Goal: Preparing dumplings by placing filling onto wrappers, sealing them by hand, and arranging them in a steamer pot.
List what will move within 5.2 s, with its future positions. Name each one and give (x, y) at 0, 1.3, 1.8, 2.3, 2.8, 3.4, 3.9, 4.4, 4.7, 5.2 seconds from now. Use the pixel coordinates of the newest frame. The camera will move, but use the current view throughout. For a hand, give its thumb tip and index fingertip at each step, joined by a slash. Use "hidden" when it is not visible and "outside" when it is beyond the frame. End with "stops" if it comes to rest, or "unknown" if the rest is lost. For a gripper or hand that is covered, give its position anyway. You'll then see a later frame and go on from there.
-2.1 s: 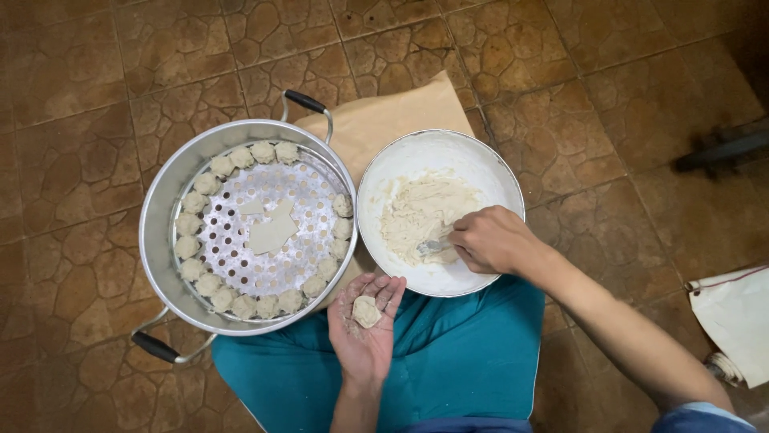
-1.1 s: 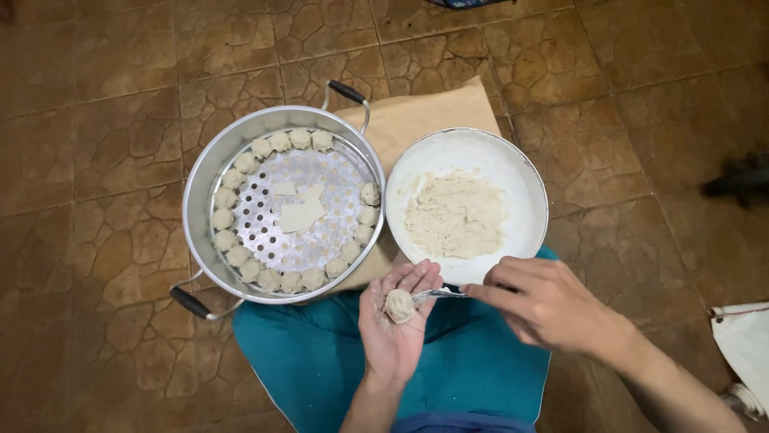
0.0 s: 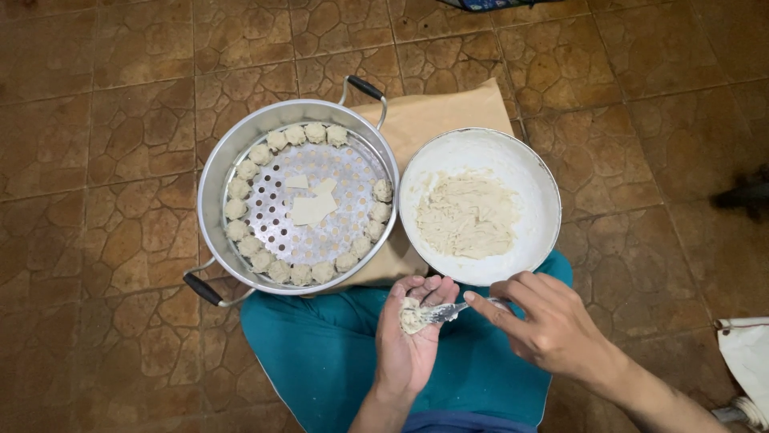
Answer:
metal fork: (466, 306) (467, 314) (464, 314) (464, 317) (471, 327) (479, 332) (477, 326) (484, 330) (489, 325) (490, 327)
left hand: (399, 290)/(419, 279) (398, 296)/(415, 287) (382, 295)/(411, 285) (396, 292)/(406, 267) (384, 300)/(397, 266) (395, 292)/(399, 265) (409, 291)/(421, 268) (393, 293)/(406, 273) (380, 297)/(414, 264) (398, 296)/(402, 266)
right hand: (512, 314)/(467, 292) (520, 328)/(473, 301) (510, 330)/(469, 304) (510, 328)/(472, 306) (522, 348)/(479, 319) (527, 354)/(491, 324) (521, 337)/(486, 315) (531, 349)/(496, 321) (524, 339)/(500, 318) (526, 340)/(501, 319)

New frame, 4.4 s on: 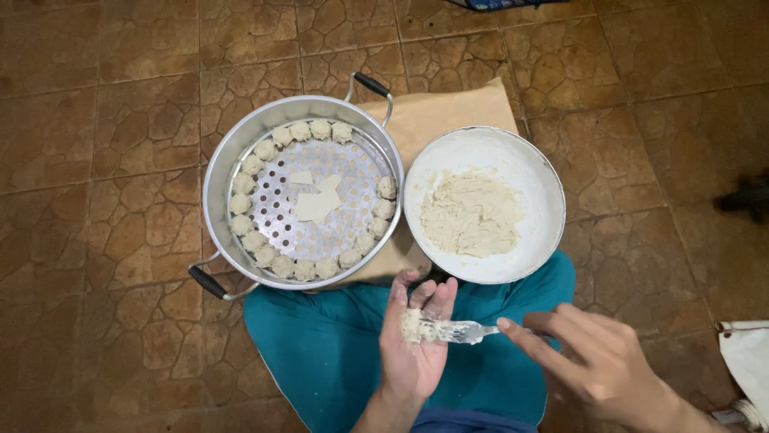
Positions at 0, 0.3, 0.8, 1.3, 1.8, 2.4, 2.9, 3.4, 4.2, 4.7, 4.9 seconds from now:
left hand: (399, 291)/(412, 272) (387, 295)/(421, 262) (404, 294)/(408, 264) (417, 292)/(426, 262) (378, 290)/(411, 263) (404, 298)/(409, 265) (411, 303)/(415, 270) (409, 309)/(411, 280) (404, 301)/(421, 260) (395, 312)/(405, 267) (397, 311)/(418, 259)
right hand: (536, 349)/(503, 321) (530, 339)/(506, 318) (532, 340)/(507, 319) (537, 332)/(508, 316) (529, 356)/(501, 329) (529, 349)/(506, 335) (530, 349)/(498, 328) (532, 351)/(501, 322) (532, 343)/(499, 321) (532, 358)/(504, 332) (535, 344)/(511, 328)

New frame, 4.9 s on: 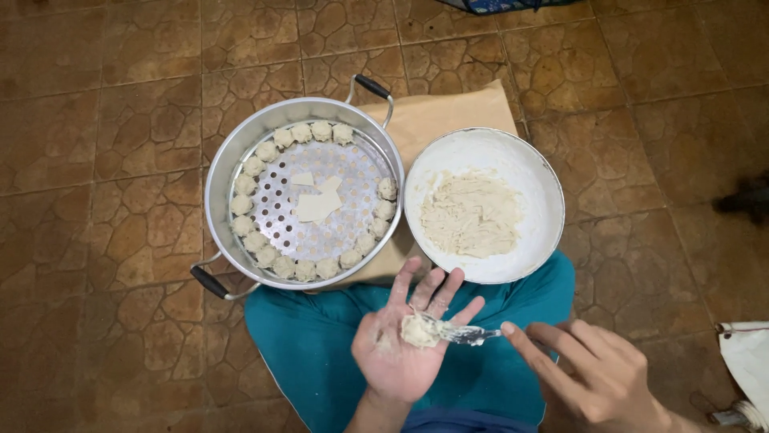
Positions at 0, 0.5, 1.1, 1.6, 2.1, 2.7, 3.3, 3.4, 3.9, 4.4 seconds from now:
left hand: (395, 312)/(416, 259) (400, 303)/(395, 264) (399, 296)/(411, 270) (396, 295)/(407, 266) (372, 293)/(404, 268) (413, 300)/(417, 268) (406, 298)/(410, 273) (406, 300)/(412, 273) (412, 305)/(419, 274) (400, 298)/(411, 269)
right hand: (533, 343)/(509, 327) (531, 355)/(503, 333) (539, 354)/(518, 335) (528, 362)/(497, 333) (542, 355)/(514, 330) (541, 356)/(518, 333) (535, 348)/(504, 331) (543, 341)/(511, 325) (530, 335)/(503, 320) (539, 344)/(508, 328)

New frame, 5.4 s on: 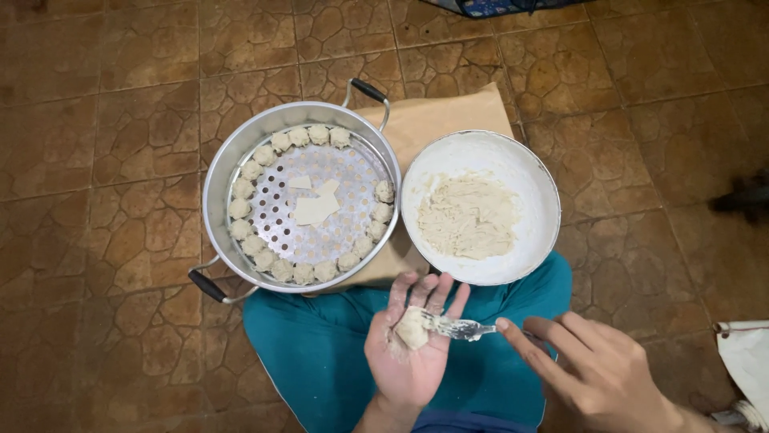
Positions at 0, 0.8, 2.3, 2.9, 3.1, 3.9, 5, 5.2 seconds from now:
metal fork: (489, 328) (488, 340) (493, 335) (491, 336) (490, 332) (479, 344) (489, 344) (491, 344)
left hand: (396, 307)/(410, 276) (408, 317)/(419, 271) (405, 298)/(407, 265) (375, 299)/(404, 270) (374, 283)/(411, 255) (376, 290)/(401, 268) (396, 296)/(403, 262) (381, 292)/(396, 267)
right hand: (534, 345)/(502, 321) (531, 347)/(501, 328) (537, 345)/(506, 325) (535, 354)/(499, 326) (533, 339)/(504, 325) (522, 359)/(490, 335) (534, 355)/(500, 337) (538, 357)/(503, 337)

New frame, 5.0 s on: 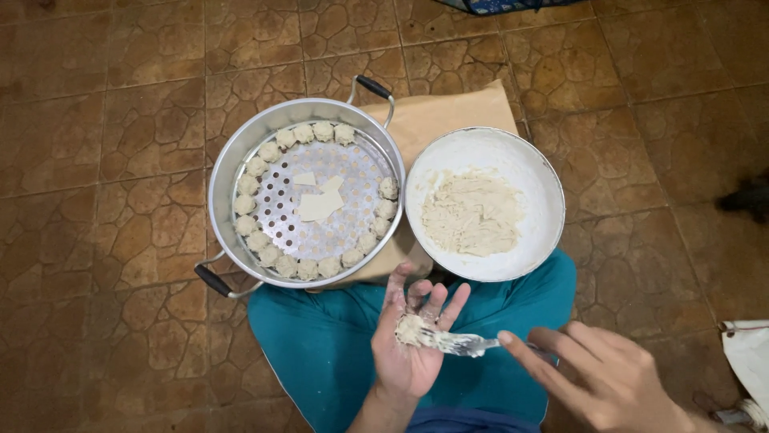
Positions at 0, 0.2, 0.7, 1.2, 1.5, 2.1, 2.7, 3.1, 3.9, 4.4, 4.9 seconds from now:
metal fork: (493, 343) (494, 343) (503, 338) (481, 338) (495, 340) (478, 327) (503, 338) (498, 337) (491, 341) stops
left hand: (399, 294)/(406, 261) (384, 290)/(399, 265) (411, 295)/(411, 258) (414, 301)/(412, 265) (411, 298)/(410, 265) (396, 292)/(411, 267) (384, 289)/(407, 266) (370, 293)/(405, 270) (391, 291)/(401, 264) (397, 295)/(417, 262) (385, 302)/(418, 265)
right hand: (537, 354)/(503, 336) (541, 356)/(507, 336) (550, 346)/(514, 330) (525, 342)/(493, 330) (538, 353)/(504, 334) (523, 345)/(493, 322) (550, 346)/(515, 330) (541, 346)/(511, 328) (534, 356)/(498, 338) (528, 355)/(496, 343) (540, 349)/(511, 344)

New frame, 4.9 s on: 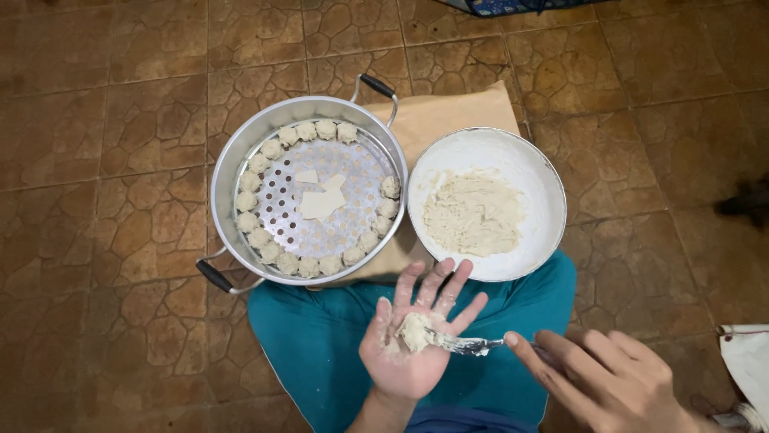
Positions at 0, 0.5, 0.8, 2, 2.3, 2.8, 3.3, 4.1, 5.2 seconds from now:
metal fork: (497, 343) (492, 344) (494, 338) (530, 308) (531, 247) (511, 250) (504, 243) (507, 238) (481, 324)
pale dough dumpling: (415, 332) (409, 330) (412, 325) (401, 303) (400, 298) (410, 293) (409, 295) (406, 294) (416, 321)
left hand: (387, 301)/(420, 264) (406, 298)/(401, 264) (392, 289)/(413, 259) (387, 269)/(400, 248) (378, 267)/(398, 247) (394, 266)/(410, 244) (394, 270)/(406, 246) (381, 264)/(403, 245) (396, 283)/(422, 268)
right hand: (542, 349)/(512, 344) (537, 352)/(503, 336) (542, 347)/(508, 335) (570, 319)/(544, 303) (571, 269)/(559, 244) (531, 260)/(535, 257) (523, 242)/(522, 243) (529, 238)/(516, 235) (522, 335)/(492, 312)

